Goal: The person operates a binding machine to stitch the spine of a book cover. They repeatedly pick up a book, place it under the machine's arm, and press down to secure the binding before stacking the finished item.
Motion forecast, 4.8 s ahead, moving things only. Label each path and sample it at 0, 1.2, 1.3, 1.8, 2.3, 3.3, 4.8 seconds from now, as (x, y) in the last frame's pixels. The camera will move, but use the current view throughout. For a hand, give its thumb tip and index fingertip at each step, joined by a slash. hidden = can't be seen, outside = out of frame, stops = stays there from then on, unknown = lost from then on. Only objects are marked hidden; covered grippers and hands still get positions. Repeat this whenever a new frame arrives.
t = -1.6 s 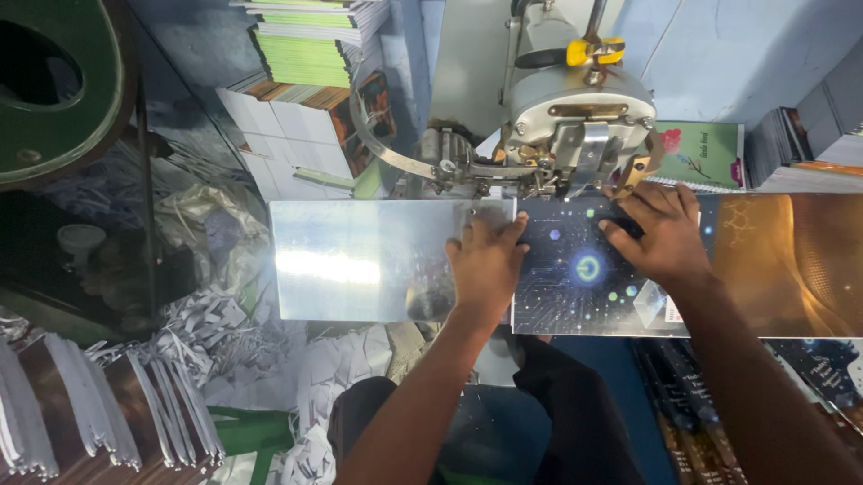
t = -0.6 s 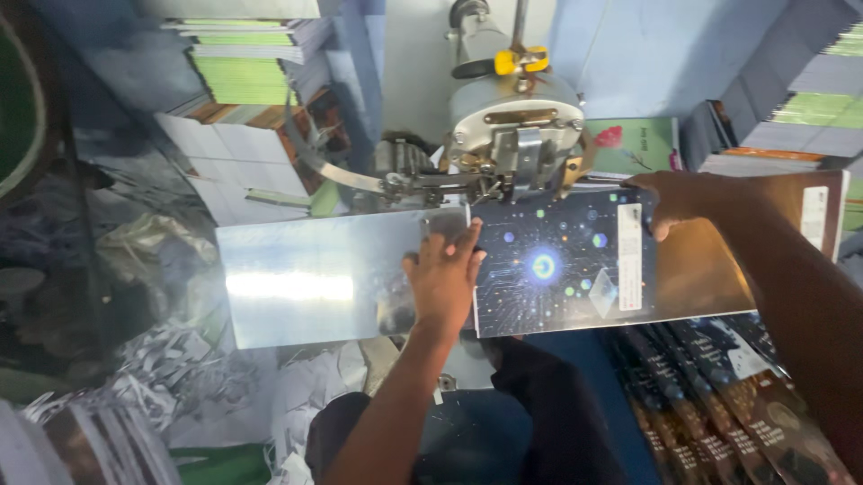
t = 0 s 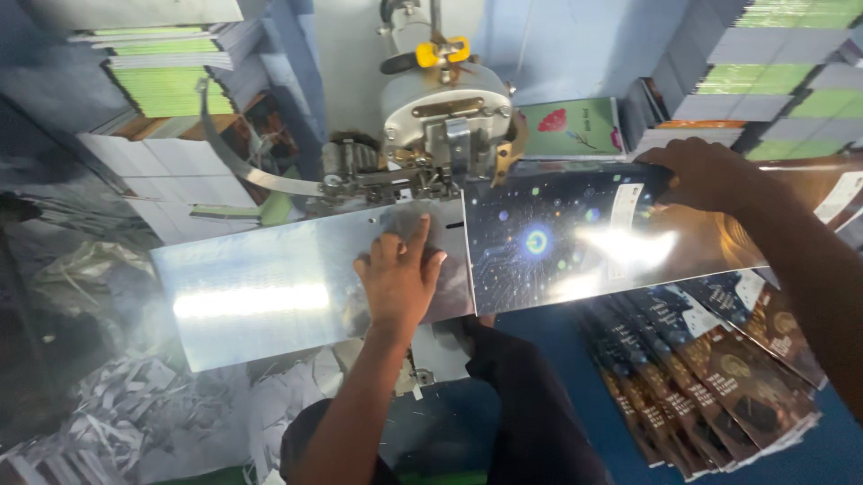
long blue and brown glossy book: (661, 229) outside (860, 255) (747, 322) stops
left hand: (443, 257)/(425, 220) (441, 257)/(427, 221) (441, 258)/(426, 222) (436, 263)/(423, 226) (436, 262)/(422, 225) (433, 268)/(417, 228) (333, 313)/(288, 270)
right hand: (657, 213)/(642, 163) outside (800, 289)/(801, 278) (714, 331)/(729, 294) (685, 271)/(707, 222) (511, 243)/(523, 200) (326, 260)/(308, 223)

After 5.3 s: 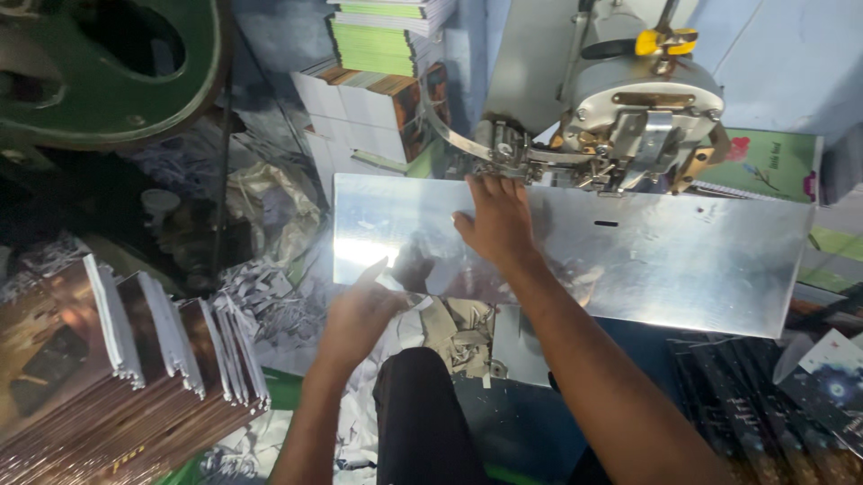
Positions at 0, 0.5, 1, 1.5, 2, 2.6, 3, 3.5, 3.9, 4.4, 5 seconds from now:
long blue and brown glossy book: (40, 353) (40, 353) (40, 353) outside outside outside outside outside (55, 376) (48, 375) (66, 363)
left hand: (403, 300)/(386, 257) (249, 335)/(223, 300) (139, 395)/(106, 361) (118, 385)/(96, 356) (100, 385)/(97, 374) (209, 364)/(206, 346) (260, 365)/(249, 344) (210, 303)/(198, 299) (224, 258)/(206, 261) (208, 253)/(190, 259) (229, 241)/(207, 243)
right hand: (456, 217)/(470, 176) (457, 218)/(470, 180) (458, 219)/(471, 179) (458, 218)/(470, 178) (458, 217)/(470, 177) (382, 262)/(391, 234) (279, 316)/(269, 323) (324, 301)/(314, 301) (342, 299)/(335, 293) (343, 302)/(346, 278) (349, 314)/(347, 318)

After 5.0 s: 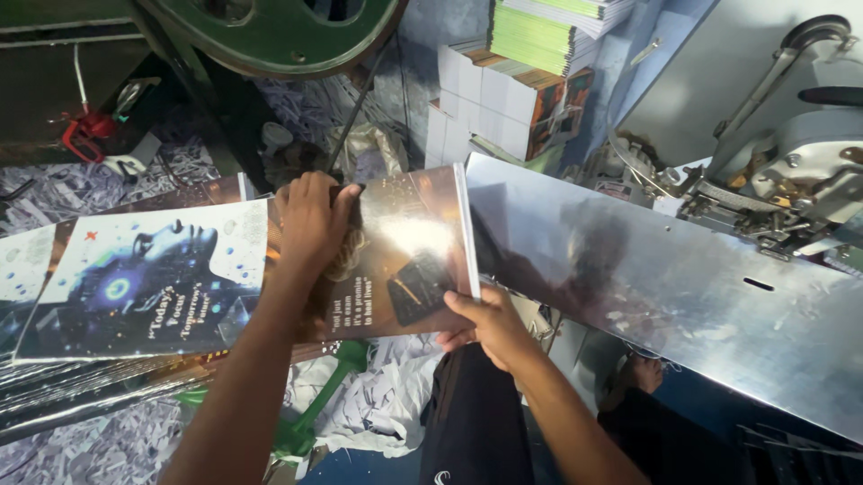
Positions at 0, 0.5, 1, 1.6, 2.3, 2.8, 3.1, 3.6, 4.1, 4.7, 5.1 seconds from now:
long blue and brown glossy book: (263, 269) (349, 260) (376, 258) (388, 255) (386, 257) (400, 230) (381, 222) (374, 208) (355, 188) (417, 167) (459, 194)
left hand: (356, 191)/(334, 187) (354, 204)/(325, 191) (302, 218)/(262, 200) (252, 198)/(215, 192) (166, 270)/(163, 257) (128, 208)/(133, 183) (120, 162)/(116, 141) (133, 91)/(133, 73) (176, 62)/(181, 49) (239, 53)/(246, 45) (312, 99)/(324, 87)
right hand: (450, 295)/(442, 298) (544, 288)/(532, 288) (571, 298)/(557, 295) (583, 305)/(567, 307) (574, 301)/(563, 301) (595, 282)/(585, 288) (656, 251)/(599, 270) (642, 284)/(619, 285) (593, 290)/(569, 274) (610, 230)/(587, 225) (635, 236)/(623, 245)

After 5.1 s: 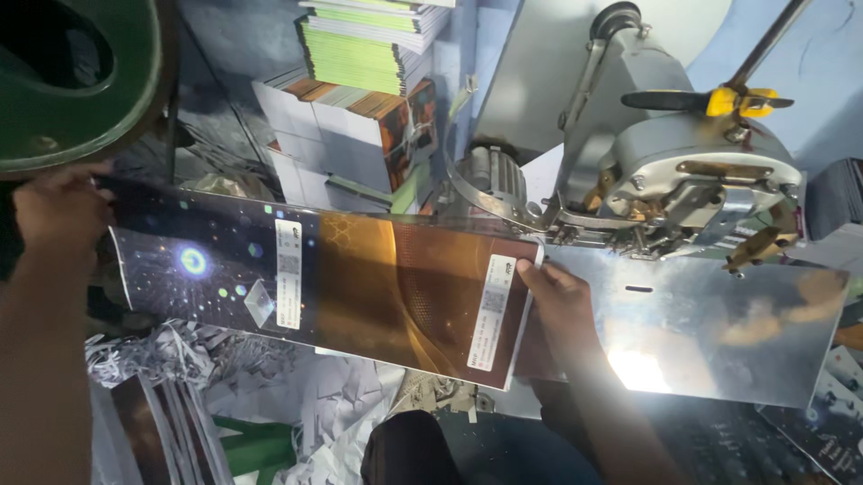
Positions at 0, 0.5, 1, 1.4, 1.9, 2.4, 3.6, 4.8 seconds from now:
long blue and brown glossy book: (318, 280) (361, 290) (417, 297) (446, 297) (462, 296) (463, 300) (534, 308) (577, 312)
left hand: (97, 191)/(108, 171) (184, 218)/(182, 197) (238, 225)/(237, 201) (265, 222)/(264, 193) (274, 221)/(275, 194) (274, 223)/(274, 195) (346, 221)/(346, 211) (386, 224)/(380, 210)
right hand: (523, 265)/(516, 272) (569, 265)/(566, 287) (632, 270)/(630, 287) (660, 273)/(671, 290) (677, 282)/(685, 245) (678, 281)/(687, 246) (750, 285)/(755, 247) (796, 290)/(799, 251)

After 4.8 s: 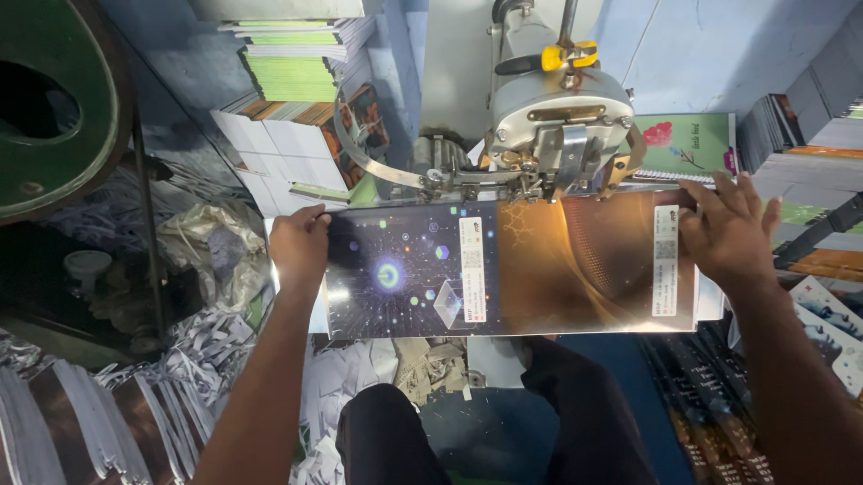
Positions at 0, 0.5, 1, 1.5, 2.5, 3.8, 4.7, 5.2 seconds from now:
long blue and brown glossy book: (500, 268) (521, 266) (528, 266) (554, 262) (582, 261) (649, 256) (681, 260) (707, 258)
left hand: (326, 216)/(320, 205) (344, 215)/(338, 203) (349, 229)/(346, 218) (371, 231)/(378, 218) (398, 231)/(404, 215) (461, 233)/(467, 211) (483, 246)/(494, 211) (512, 242)/(519, 213)
right hand: (686, 219)/(687, 185) (712, 215)/(715, 182) (686, 198)/(701, 190) (583, 222)/(583, 188) (608, 218)/(616, 191) (594, 219)/(608, 190) (572, 233)/(579, 189) (596, 231)/(606, 194)

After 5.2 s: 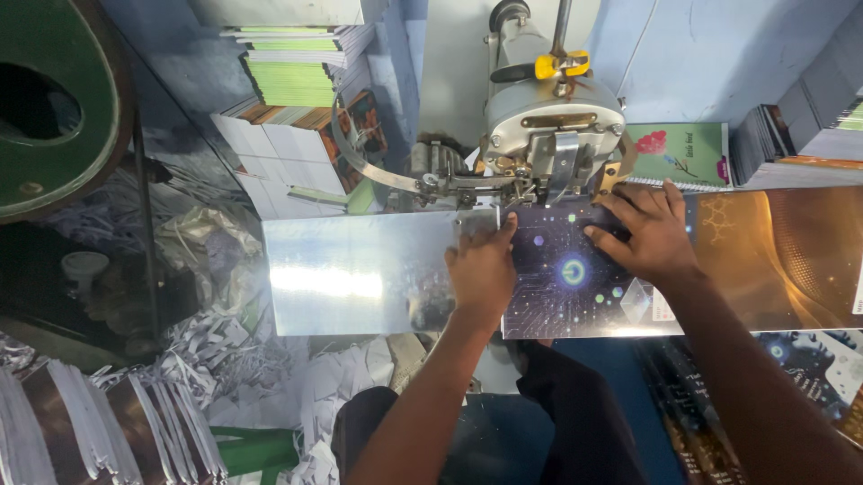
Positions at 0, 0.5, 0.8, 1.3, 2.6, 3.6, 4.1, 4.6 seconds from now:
long blue and brown glossy book: (699, 264) (707, 265) (708, 265) (713, 267) outside outside (855, 394) (855, 394)
left hand: (507, 247)/(514, 219) (514, 249)/(521, 218) (517, 250)/(521, 218) (517, 255)/(522, 219) (526, 254)/(522, 220) stops
right hand: (590, 237)/(600, 200) (600, 238)/(610, 198) (601, 237)/(612, 197) (636, 245)/(615, 192) outside outside (807, 386)/(837, 342) (790, 286)/(837, 241)

